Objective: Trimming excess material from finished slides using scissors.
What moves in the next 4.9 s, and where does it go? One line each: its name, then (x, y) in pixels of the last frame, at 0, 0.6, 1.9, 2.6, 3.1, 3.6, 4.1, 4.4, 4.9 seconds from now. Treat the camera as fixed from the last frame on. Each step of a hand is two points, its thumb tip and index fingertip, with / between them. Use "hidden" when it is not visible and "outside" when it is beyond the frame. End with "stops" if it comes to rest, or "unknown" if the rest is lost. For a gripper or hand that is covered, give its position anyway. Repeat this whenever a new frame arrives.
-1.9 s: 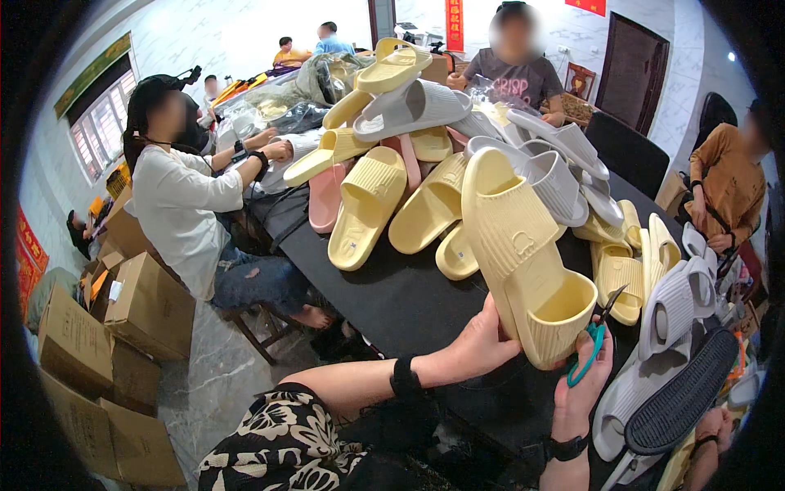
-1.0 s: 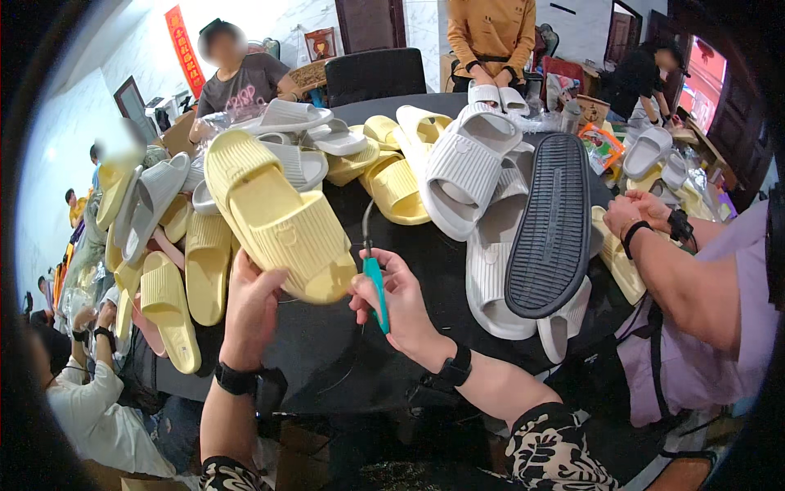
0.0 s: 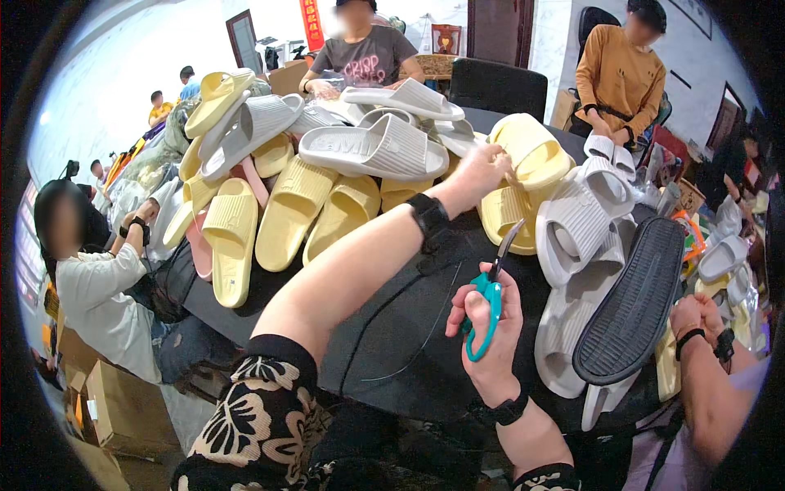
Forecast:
teal-handled scissors: (489, 288) (470, 291) (417, 312) (399, 331) (423, 321) (418, 321) (419, 317) (430, 310) (430, 313)
light grey slide sandal: (374, 150) (384, 150) (338, 345) stops
thin plastic trimming strand: hidden hidden (363, 272) (367, 283) (342, 271) (213, 288) hidden hidden hidden
left hand: (512, 163)/(509, 169) (400, 125)/(389, 108) (325, 287)/(335, 273) (349, 291)/(353, 290) (325, 276)/(331, 273) (202, 298)/(209, 293) (224, 378)/(224, 371) (267, 351)/(258, 328) (350, 328)/(357, 291)
right hand: (472, 292)/(484, 265) (452, 292)/(462, 270) (413, 326)/(400, 304) (399, 343)/(383, 332) (416, 328)/(409, 316) (409, 327)/(406, 317) (411, 326)/(409, 314) (421, 317)/(418, 303) (417, 324)/(416, 304)

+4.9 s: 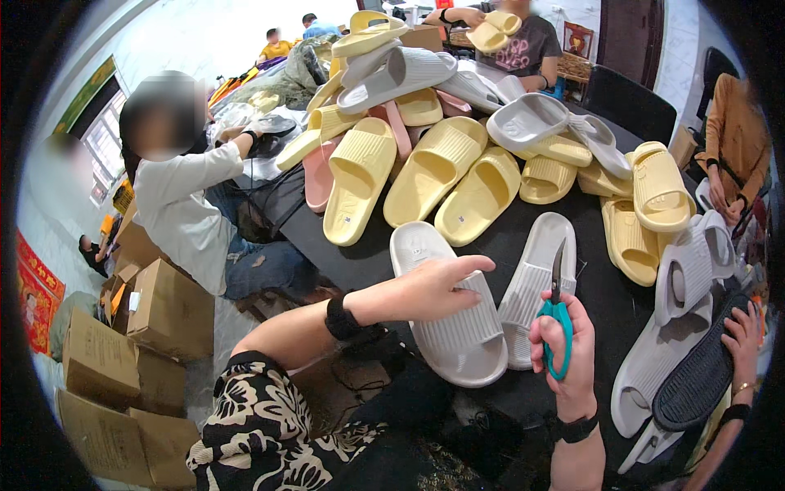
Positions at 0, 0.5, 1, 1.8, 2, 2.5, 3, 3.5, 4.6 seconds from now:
teal-handled scissors: (556, 309) (561, 303) (564, 303) (583, 294) (578, 290) (554, 299) (590, 380) (608, 396) (694, 368)
light grey slide sandal: (537, 285) (537, 285) (534, 291) (515, 321) (514, 323) (514, 323) (526, 324) (512, 331) (584, 322)
left hand: (471, 300)/(488, 265) (492, 280)/(505, 237) (515, 289)/(525, 267) (496, 303)/(493, 288) (467, 304)/(472, 280) (462, 300)/(473, 291) (471, 340)/(488, 320) (436, 383)/(454, 351) (416, 329)/(420, 319)
right hand: (542, 316)/(543, 297) (551, 305)/(550, 286) (552, 304)/(554, 286) (568, 299)/(578, 278) (564, 294)/(574, 274) (541, 302)/(553, 275) (576, 375)/(603, 358) (585, 394)/(628, 369) (684, 370)/(702, 339)

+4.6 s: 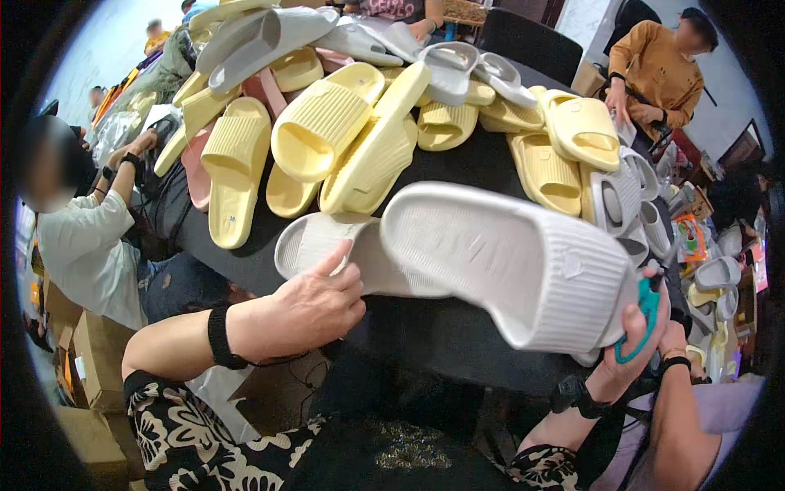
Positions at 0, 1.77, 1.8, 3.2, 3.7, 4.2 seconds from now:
teal-handled scissors: (645, 298) (554, 251) (554, 247) (659, 258) (598, 246) (581, 226)
light grey slide sandal: (515, 268) (453, 260) (454, 260) (554, 213) (616, 222) (637, 216)
light grey slide sandal: (362, 255) (340, 256) (339, 254) (492, 220) (558, 228) (600, 226)
left hand: (337, 317)/(339, 305) (254, 257)/(257, 231) (254, 262)/(254, 231) (401, 206)/(416, 199) (514, 244)/(518, 237) (538, 221)/(545, 230)
right hand: (636, 303)/(648, 269) (539, 269)/(539, 234) (538, 268)/(538, 232) (660, 264)/(647, 228) (615, 258)/(575, 214) (584, 236)/(559, 207)

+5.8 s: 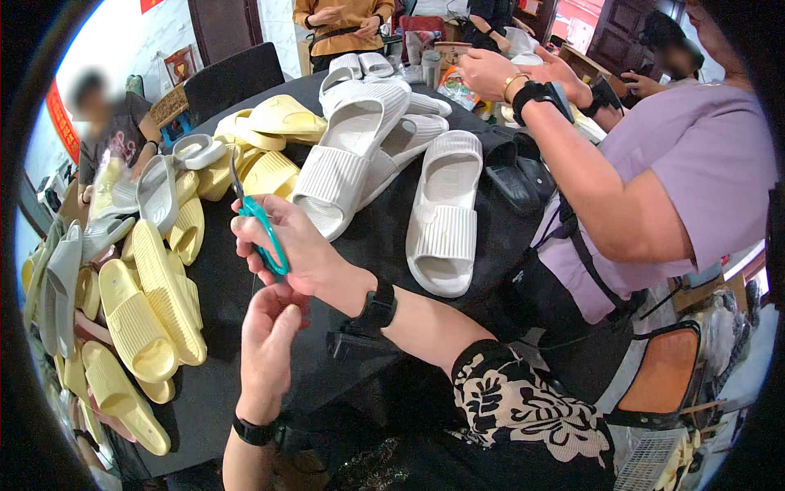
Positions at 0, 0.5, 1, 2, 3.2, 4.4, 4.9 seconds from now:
teal-handled scissors: (250, 209) (222, 223) (214, 243) (221, 237) (237, 188) (203, 204) (215, 190)
left hand: (293, 306)/(292, 288) (338, 323)/(319, 306) (333, 327)/(315, 316) (331, 338)/(325, 321) (317, 314)/(328, 280) (267, 322)/(268, 318) (307, 350)/(295, 348)
right hand: (238, 220)/(236, 212) (220, 241)/(225, 207) (218, 252)/(216, 223) (218, 253)/(222, 222) (211, 161)/(192, 192) (186, 160)/(193, 164) unknown

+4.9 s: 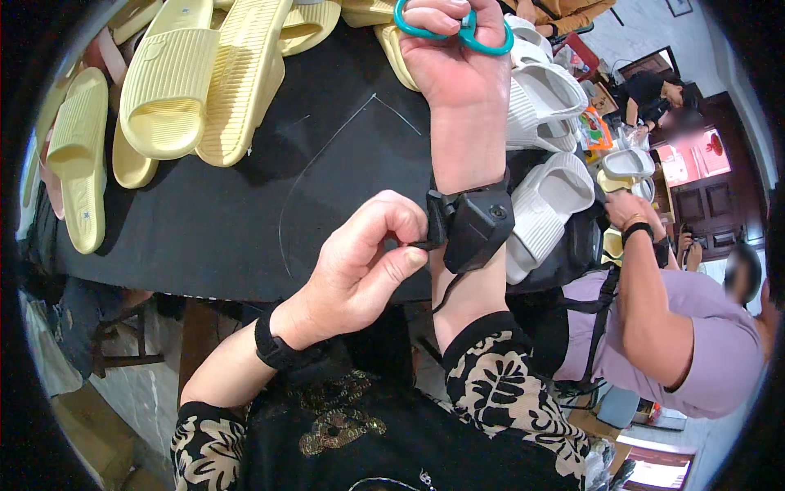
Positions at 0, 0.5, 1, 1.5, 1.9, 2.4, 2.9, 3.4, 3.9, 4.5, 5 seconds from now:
teal-handled scissors: (478, 25) (492, 29) (497, 37) (484, 42) (470, 42) (456, 47) hidden hidden hidden (399, 8) (370, 57)
left hand: (417, 253)/(409, 242) (421, 218)/(430, 182) (442, 253)/(451, 215) (447, 274)/(459, 247) (440, 251)/(447, 212) (441, 266)/(450, 236) (431, 229)/(440, 213) (429, 224)/(423, 199) (413, 226)/(438, 199) (395, 197)/(410, 175) (310, 62)/(328, 66)

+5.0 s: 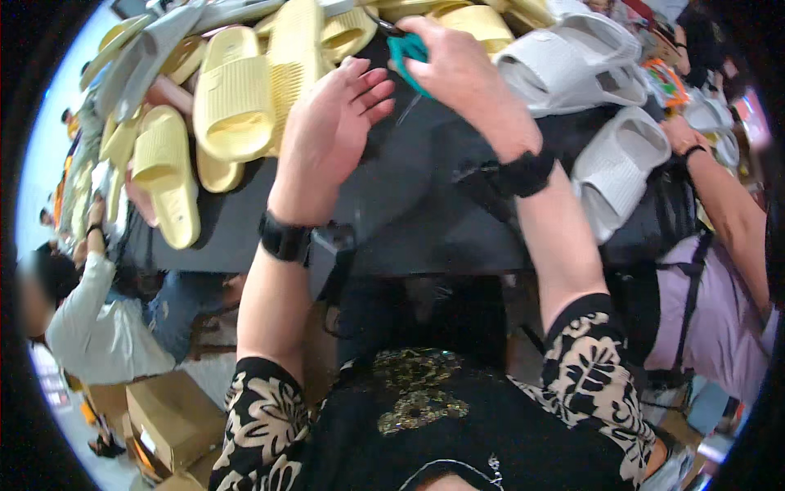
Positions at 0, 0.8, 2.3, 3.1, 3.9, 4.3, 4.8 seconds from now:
teal-handled scissors: (405, 47) (419, 90) (417, 97) (419, 99) stops
left hand: (347, 63)/(368, 63) (480, 177)/(486, 156) (501, 194)/(477, 170) (492, 198)/(467, 176) (505, 209)/(484, 185) (508, 210)/(490, 180) (515, 222)/(509, 197)
right hand: (405, 54)/(408, 29) (432, 91)/(437, 87) (430, 99)/(432, 97) (432, 98)/(435, 98) (438, 104)/(439, 100) (442, 98)/(442, 95) (432, 84)/(432, 77)

